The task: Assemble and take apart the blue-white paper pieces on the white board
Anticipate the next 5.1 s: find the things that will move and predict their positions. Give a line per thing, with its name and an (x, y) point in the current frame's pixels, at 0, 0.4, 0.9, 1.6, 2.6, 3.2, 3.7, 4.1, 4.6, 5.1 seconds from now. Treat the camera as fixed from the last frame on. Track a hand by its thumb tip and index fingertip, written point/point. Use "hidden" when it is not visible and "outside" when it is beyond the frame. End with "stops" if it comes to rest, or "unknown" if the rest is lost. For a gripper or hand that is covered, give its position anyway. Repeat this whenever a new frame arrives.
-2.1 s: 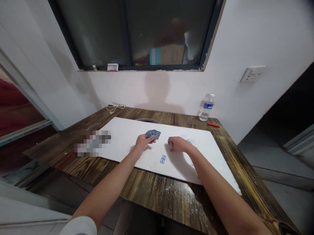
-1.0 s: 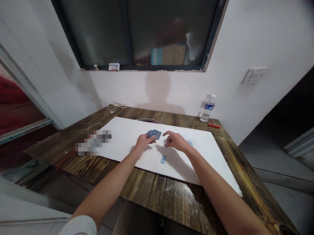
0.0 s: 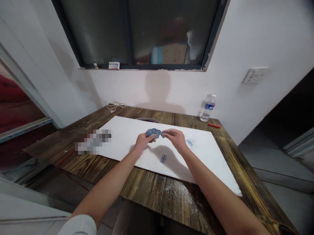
right hand: (162, 134)/(162, 132) (160, 134)/(161, 137) (159, 134)/(163, 139) (159, 134)/(164, 138) (160, 134)/(163, 137) (174, 134)/(174, 131) (182, 140)/(180, 140) (180, 140)/(175, 137) (170, 144)/(171, 141) (171, 150)/(169, 145)

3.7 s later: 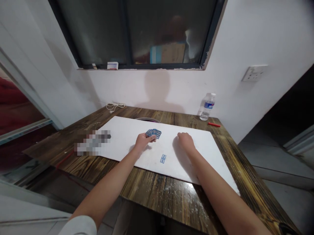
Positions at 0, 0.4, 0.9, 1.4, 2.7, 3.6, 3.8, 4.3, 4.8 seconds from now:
small blue-white paper card: hidden hidden (172, 142) (170, 144) (159, 133) (160, 136) (160, 136) (160, 137) hidden
right hand: (182, 140)/(179, 139) (180, 140)/(175, 136) (170, 144)/(171, 141) (171, 150)/(169, 145) (158, 139)/(157, 135) (159, 136)/(162, 138) (159, 136)/(162, 138) (159, 136)/(162, 137) (159, 137)/(159, 142)

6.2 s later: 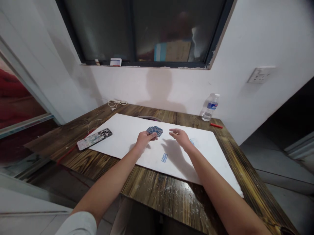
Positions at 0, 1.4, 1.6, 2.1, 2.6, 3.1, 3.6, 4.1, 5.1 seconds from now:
left hand: (158, 133)/(157, 135) (158, 133)/(156, 134) (158, 133)/(156, 134) (156, 132)/(155, 134) (156, 132)/(154, 135) (156, 132)/(154, 136) (158, 134)/(156, 137) (159, 136)/(158, 138) (152, 129)/(151, 132)
right hand: (168, 133)/(168, 131) (164, 142)/(167, 139) (163, 140)/(164, 132) (163, 137)/(162, 137) (168, 139)/(161, 137) (162, 139)/(161, 139) (163, 137)/(164, 139) (163, 136)/(165, 140) (161, 138)/(159, 136)

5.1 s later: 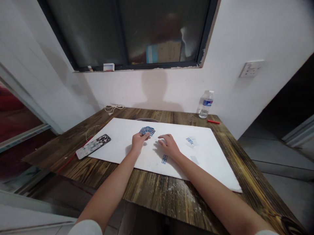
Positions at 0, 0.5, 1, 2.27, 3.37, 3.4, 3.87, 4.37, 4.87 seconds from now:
small blue-white paper card: hidden hidden (155, 144) (160, 137) (160, 157) stops
right hand: (159, 140)/(158, 138) (158, 145)/(156, 145) (160, 146)/(158, 146) (160, 138)/(161, 141) (194, 139)/(191, 136) (194, 139)/(191, 137) (194, 140)/(192, 139) (195, 142)/(194, 142) (194, 142)/(195, 142)

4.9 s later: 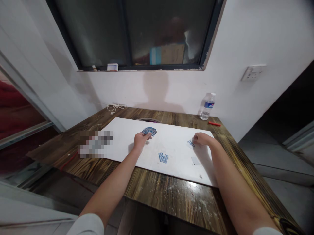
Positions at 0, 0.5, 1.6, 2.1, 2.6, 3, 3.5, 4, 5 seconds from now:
fan of blue-white paper cards: (150, 131) (149, 130) (153, 133) (155, 134) (155, 135) (156, 135) (154, 134) (152, 132) (151, 131)
small blue-white paper card: (193, 140) (190, 128) (161, 137) (160, 138) (161, 138) (162, 138) (160, 136) hidden hidden
left hand: (152, 133)/(150, 135) (151, 132)/(150, 135) (157, 135)/(155, 137) (158, 137)/(156, 139) (159, 137)/(157, 139) (160, 139)/(157, 140) (157, 136)/(156, 138) (154, 134)/(152, 136) (154, 134)/(152, 137)
right hand: (195, 143)/(195, 143) (186, 128)/(186, 129) (160, 137)/(162, 139) (160, 138)/(163, 141) (161, 138)/(164, 141) (162, 138)/(164, 141) (158, 137)/(163, 140) (197, 145)/(193, 141) (196, 140)/(194, 138)

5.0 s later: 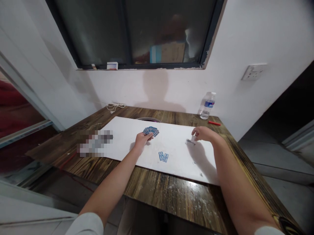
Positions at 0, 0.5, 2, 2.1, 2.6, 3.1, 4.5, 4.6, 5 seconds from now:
small blue-white paper card: (193, 138) (163, 132) (160, 138) (160, 138) (160, 137) (160, 137) hidden hidden hidden
right hand: (196, 139)/(194, 137) (163, 137)/(161, 132) (159, 138)/(161, 139) (159, 138)/(161, 139) (159, 137)/(162, 140) (160, 138)/(162, 140) (190, 148)/(189, 145) (191, 148)/(190, 146) (184, 142)/(181, 140)

